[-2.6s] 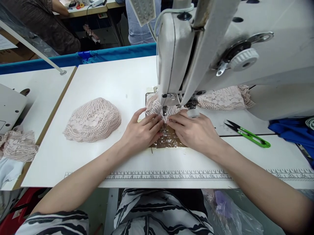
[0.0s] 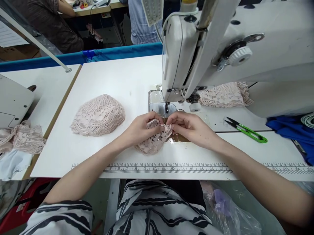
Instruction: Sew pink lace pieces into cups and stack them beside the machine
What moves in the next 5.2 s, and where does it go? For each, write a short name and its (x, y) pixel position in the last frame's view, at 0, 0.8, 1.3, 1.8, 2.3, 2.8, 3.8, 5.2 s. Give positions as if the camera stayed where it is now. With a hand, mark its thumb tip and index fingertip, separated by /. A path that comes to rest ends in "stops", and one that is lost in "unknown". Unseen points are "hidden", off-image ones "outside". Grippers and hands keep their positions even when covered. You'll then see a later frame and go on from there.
pink lace piece: (155, 137) (158, 133) (161, 131) (161, 132) (161, 132) (161, 132) (162, 138) (160, 140)
left hand: (164, 127)/(163, 124) (162, 125)/(159, 123) (156, 125)/(159, 129) (159, 128)/(158, 130) (161, 128)/(159, 131) (161, 127)/(159, 130) (165, 131)/(171, 127) (164, 131)/(164, 127)
right hand: (169, 125)/(168, 126) (166, 123)/(169, 120) (172, 125)/(167, 127) (172, 128)/(168, 129) (170, 129)/(169, 127) (169, 128)/(168, 127) (176, 138)/(170, 141) (171, 124)/(168, 126)

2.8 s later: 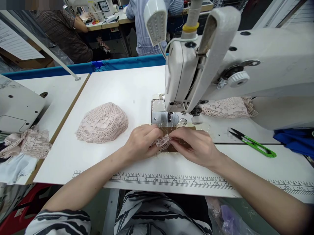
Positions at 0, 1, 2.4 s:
pink lace piece: (163, 142) (164, 148) (162, 149)
left hand: (163, 137)/(161, 141) (167, 141)/(173, 138) (166, 140)/(167, 136)
right hand: (172, 139)/(170, 138) (178, 150)/(172, 152) (174, 134)/(171, 136)

